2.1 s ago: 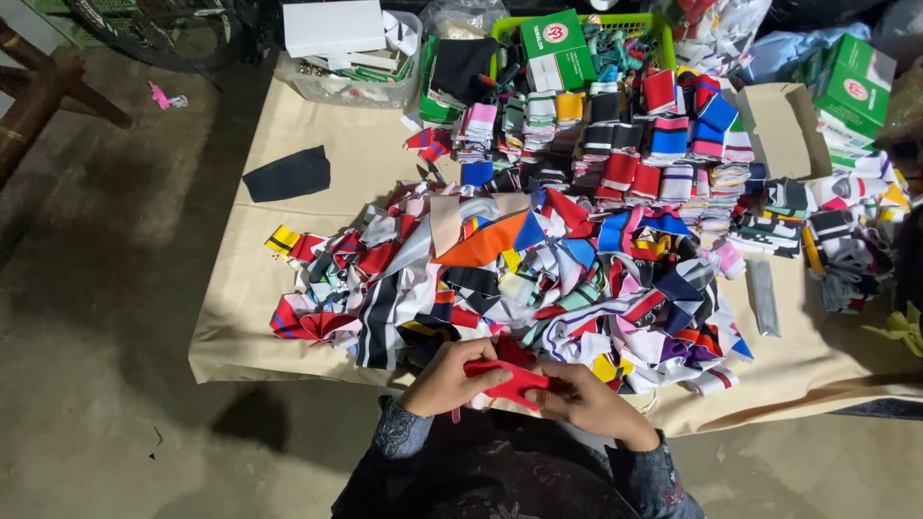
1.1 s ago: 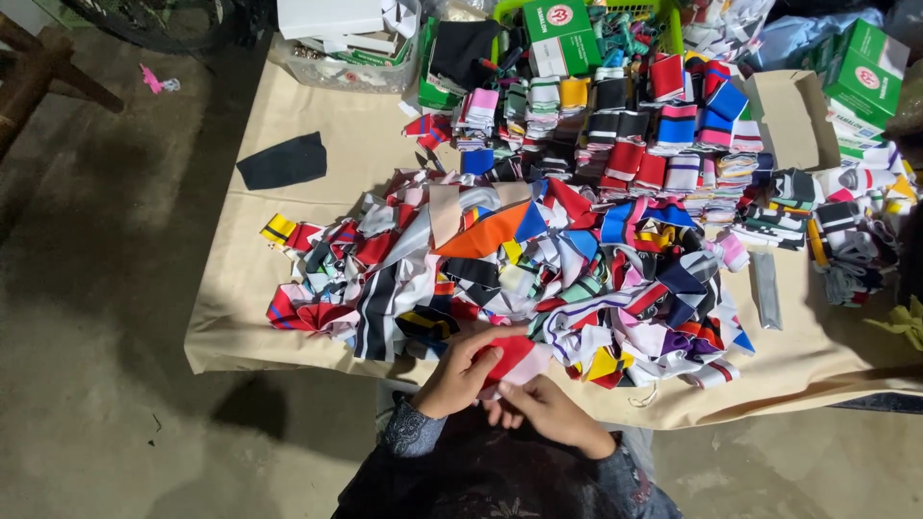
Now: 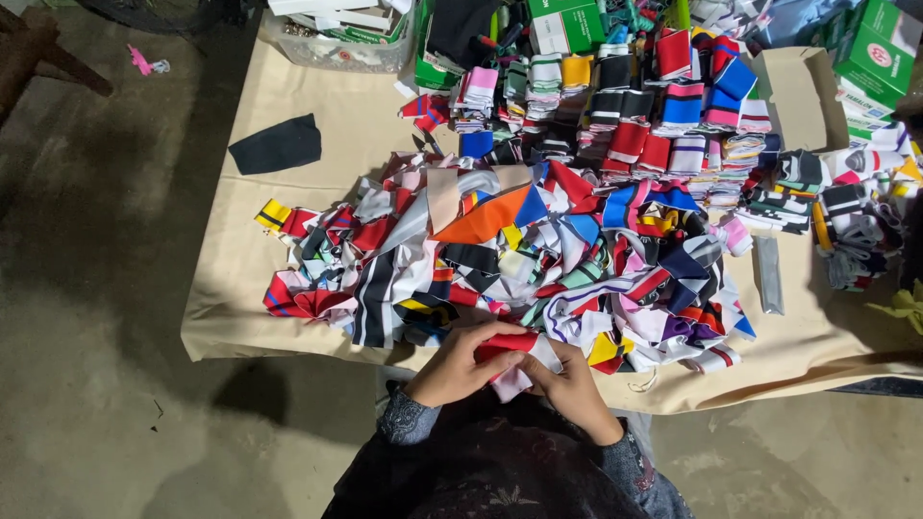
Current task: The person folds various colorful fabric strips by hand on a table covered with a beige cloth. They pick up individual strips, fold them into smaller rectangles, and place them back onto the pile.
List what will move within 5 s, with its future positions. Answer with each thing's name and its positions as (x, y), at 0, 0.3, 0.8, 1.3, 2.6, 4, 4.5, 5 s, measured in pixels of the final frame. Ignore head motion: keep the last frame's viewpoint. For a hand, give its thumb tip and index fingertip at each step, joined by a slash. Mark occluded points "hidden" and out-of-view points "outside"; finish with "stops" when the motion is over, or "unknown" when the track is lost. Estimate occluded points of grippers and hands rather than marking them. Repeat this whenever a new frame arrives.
left hand: (518, 363)/(524, 328) (506, 353)/(517, 333) (496, 328)/(505, 305) (521, 356)/(531, 337) (525, 360)/(526, 343) stops
right hand: (520, 357)/(517, 362) (526, 360)/(523, 371) (527, 364)/(520, 350) (534, 363)/(521, 356) (531, 352)/(527, 346) (532, 349)/(529, 339) stops

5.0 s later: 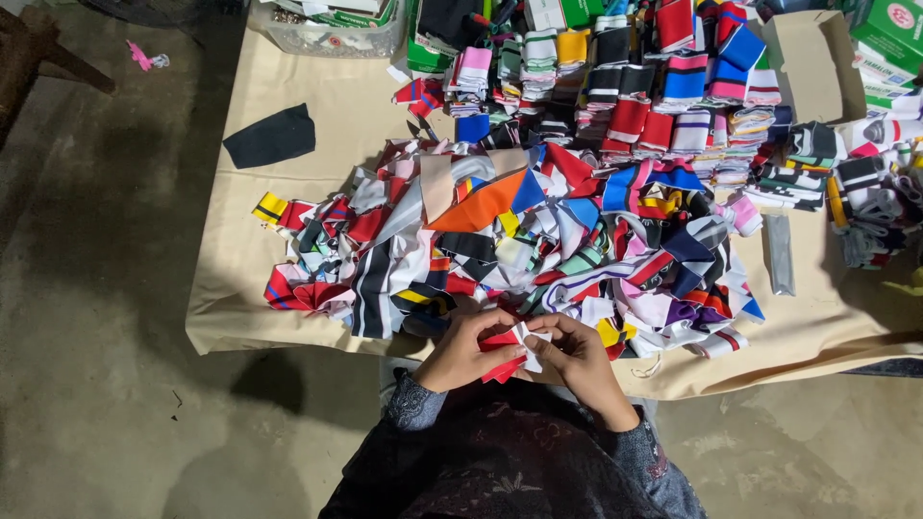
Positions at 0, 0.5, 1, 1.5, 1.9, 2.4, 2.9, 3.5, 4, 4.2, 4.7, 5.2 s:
red and pale pink fabric strip: (509, 352) (510, 348) (512, 347) (511, 347) (511, 345) (510, 346) (518, 344) (519, 337) stops
right hand: (527, 340)/(527, 326) (523, 337)/(524, 321) (527, 337)/(527, 323) (529, 336)/(526, 323) (530, 337)/(527, 324) (531, 334)/(528, 323) (544, 321)/(542, 321) (552, 317)/(552, 314) stops

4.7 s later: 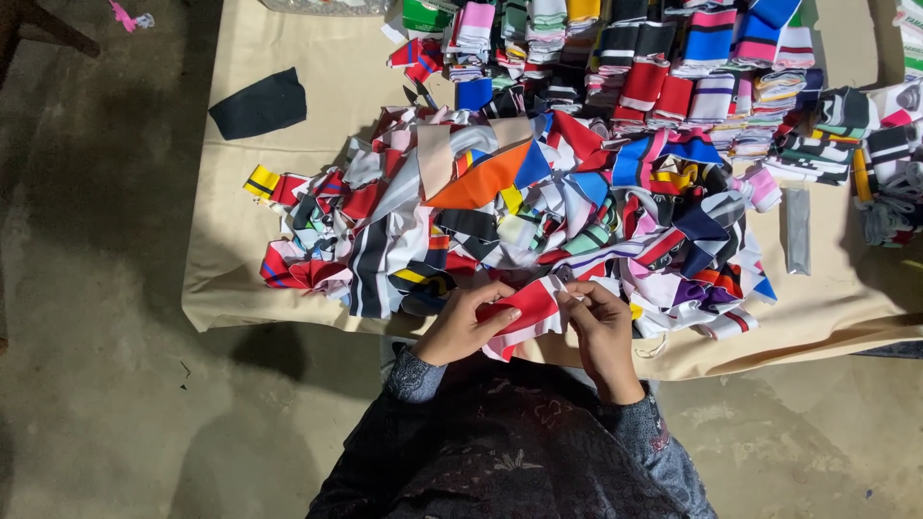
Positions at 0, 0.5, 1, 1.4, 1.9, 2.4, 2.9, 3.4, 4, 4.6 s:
red and pale pink fabric strip: (522, 311) (520, 313) (519, 314) (518, 314) (520, 313) (540, 285) (535, 276) (516, 300) (534, 330) (533, 316)
left hand: (518, 313)/(518, 302) (517, 315)/(517, 305) (517, 318)/(516, 304) (516, 317)/(516, 303) (521, 313)/(521, 302) (525, 292)/(520, 276) (507, 289)/(512, 286) (532, 300)/(520, 310) (537, 309)/(558, 294) (503, 304)/(526, 300)
right hand: (556, 293)/(557, 289) (555, 296)/(555, 293) (556, 298)/(554, 297) (557, 299)/(555, 299) (555, 296)/(553, 296) (597, 239)/(599, 237) (597, 270)/(599, 262) (542, 322)/(547, 307) (542, 302)/(546, 320) (549, 321)/(545, 291)

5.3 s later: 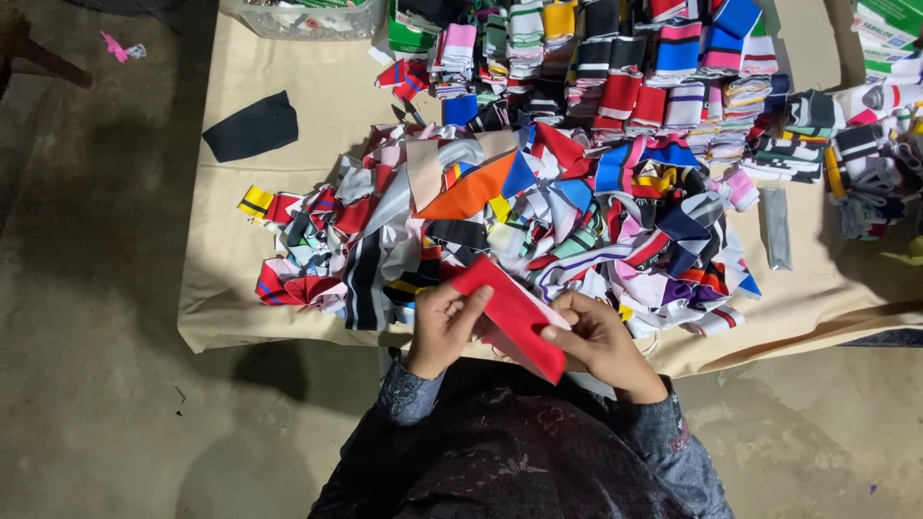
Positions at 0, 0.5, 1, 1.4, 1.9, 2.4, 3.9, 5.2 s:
red and pale pink fabric strip: (512, 314) (523, 305) (514, 307) (528, 304) (541, 288) (551, 279) (515, 319) (530, 293)
left hand: (488, 293)/(492, 284) (481, 295)/(478, 306) (471, 273)/(476, 267) (508, 312)/(525, 300) (502, 304)/(502, 299) (475, 276)/(482, 269) (450, 261)/(454, 258) (534, 287)/(551, 281)
right hand: (545, 327)/(547, 321) (544, 292)/(546, 310) (565, 274)/(564, 294) (597, 312)/(599, 315) (610, 273)/(614, 272) (651, 244)/(654, 248) (618, 252)/(615, 256) (578, 257)/(578, 253)

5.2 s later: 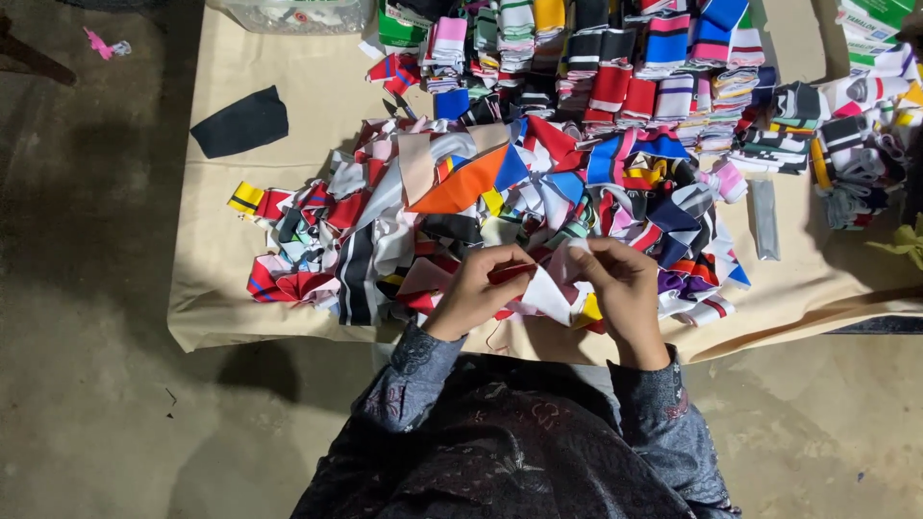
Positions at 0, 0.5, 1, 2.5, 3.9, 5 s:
red and pale pink fabric strip: (522, 285) (523, 281) (529, 285) (559, 277) (542, 245) (534, 234)
left hand: (525, 279)/(543, 273) (540, 271)/(533, 280) (558, 277)/(548, 265) (516, 298)/(510, 295) (396, 247)/(397, 236) (377, 219)/(375, 213)
right hand: (569, 249)/(569, 245) (539, 278)/(540, 263) (570, 260)/(555, 273) (671, 225)/(668, 230) (714, 236)/(721, 231) (701, 230)/(693, 237)

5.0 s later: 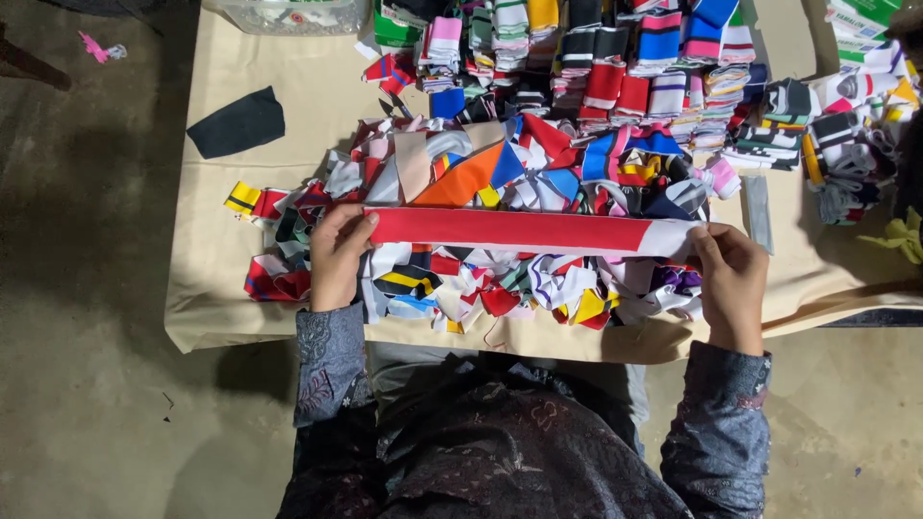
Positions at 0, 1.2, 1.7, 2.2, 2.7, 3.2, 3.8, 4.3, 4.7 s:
red and pale pink fabric strip: (531, 232) (531, 240) (528, 259) (517, 266) (530, 288) (530, 218) (530, 207) (549, 216) (553, 231)
left hand: (375, 218)/(373, 213) (408, 226)/(401, 218) (528, 252)/(525, 246) (528, 265)/(532, 250) (517, 259)/(529, 254) (464, 207)/(476, 199) (481, 203)/(486, 194) (485, 229)/(479, 197) (496, 251)/(507, 238)
right hand: (696, 227)/(688, 233) (669, 233)/(670, 237) (536, 246)/(534, 247) (528, 268)/(528, 249) (531, 306)/(534, 300) (561, 242)/(561, 233) (573, 220)/(571, 200) (607, 207)/(607, 203) (596, 202)/(599, 202)

